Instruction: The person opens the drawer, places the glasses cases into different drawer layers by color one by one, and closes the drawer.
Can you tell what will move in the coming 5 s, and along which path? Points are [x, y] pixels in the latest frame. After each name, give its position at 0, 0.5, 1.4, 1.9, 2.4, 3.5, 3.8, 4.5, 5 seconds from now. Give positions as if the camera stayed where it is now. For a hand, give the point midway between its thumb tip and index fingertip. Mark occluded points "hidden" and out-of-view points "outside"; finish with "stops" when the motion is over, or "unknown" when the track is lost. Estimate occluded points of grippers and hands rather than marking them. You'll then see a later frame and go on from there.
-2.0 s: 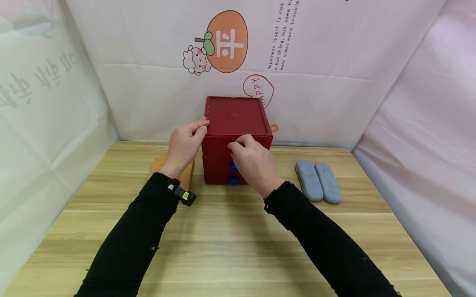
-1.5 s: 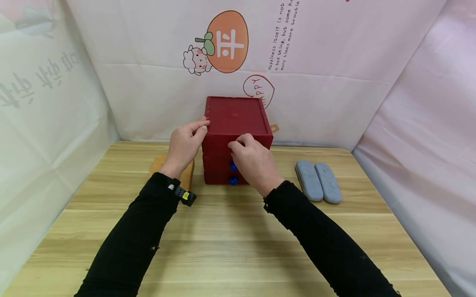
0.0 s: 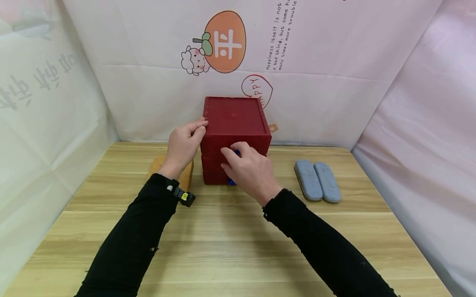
right hand: [228, 158] [224, 166] [228, 171] [231, 171] [236, 171] [236, 172] [237, 173] [237, 177] [237, 179]

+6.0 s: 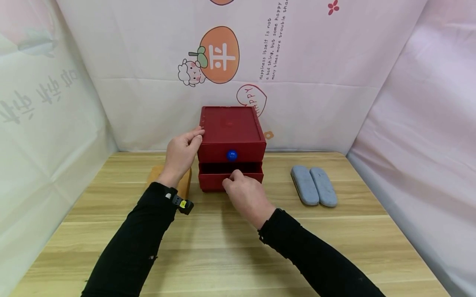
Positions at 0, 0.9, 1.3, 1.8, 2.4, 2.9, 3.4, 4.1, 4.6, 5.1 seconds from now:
red drawer with blue knob: [231, 177] [231, 178] [231, 178] [231, 179] [232, 180] [231, 181] [232, 182] [232, 185] [233, 187] [233, 189]
right hand: [234, 188] [234, 189] [233, 190] [234, 192] [233, 194] [234, 196] [234, 200] [235, 207] [236, 209] [236, 215]

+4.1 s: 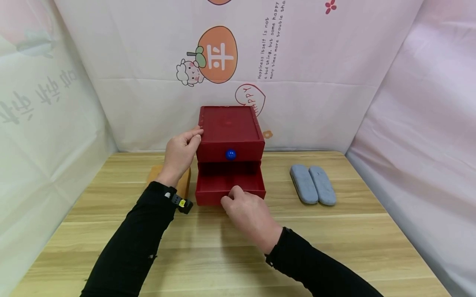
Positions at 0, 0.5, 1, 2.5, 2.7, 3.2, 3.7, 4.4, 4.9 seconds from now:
left hand: [206, 132] [206, 132] [206, 132] [206, 132] [206, 132] [205, 132] [197, 137] [190, 165] [186, 181]
right hand: [234, 206] [235, 208] [235, 214] [234, 219] [233, 219] [230, 219] [233, 204] [258, 154] [262, 136]

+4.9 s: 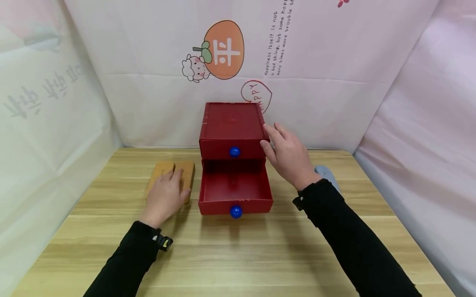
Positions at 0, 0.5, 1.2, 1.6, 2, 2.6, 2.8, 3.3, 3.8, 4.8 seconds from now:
left hand: [190, 178] [189, 184] [192, 187] stops

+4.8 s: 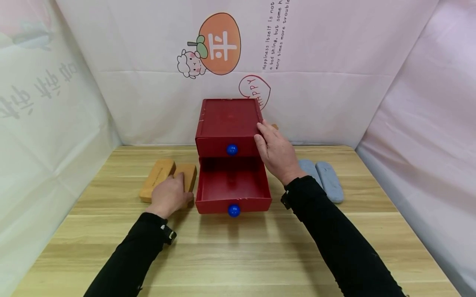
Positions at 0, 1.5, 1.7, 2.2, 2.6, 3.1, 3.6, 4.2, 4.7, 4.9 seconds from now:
tan glasses case: [182, 183] [175, 182] [189, 181] [214, 179] [224, 178] [232, 177] [236, 177] [240, 176] stops
left hand: [191, 184] [180, 178] [194, 179] [220, 177] [232, 175] [240, 175] [242, 177] [247, 179] [248, 182] [249, 182]

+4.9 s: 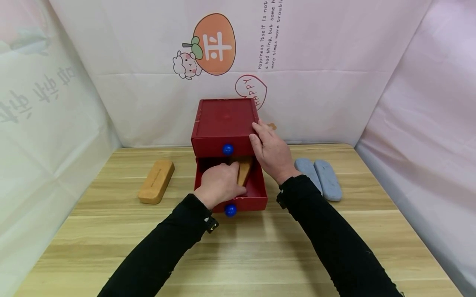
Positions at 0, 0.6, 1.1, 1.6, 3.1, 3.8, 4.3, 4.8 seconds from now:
tan glasses case: [239, 175] [240, 175] [245, 177] stops
left hand: [246, 182] [249, 178] [251, 177] [253, 178] [252, 178] [255, 187] [249, 204] [250, 199]

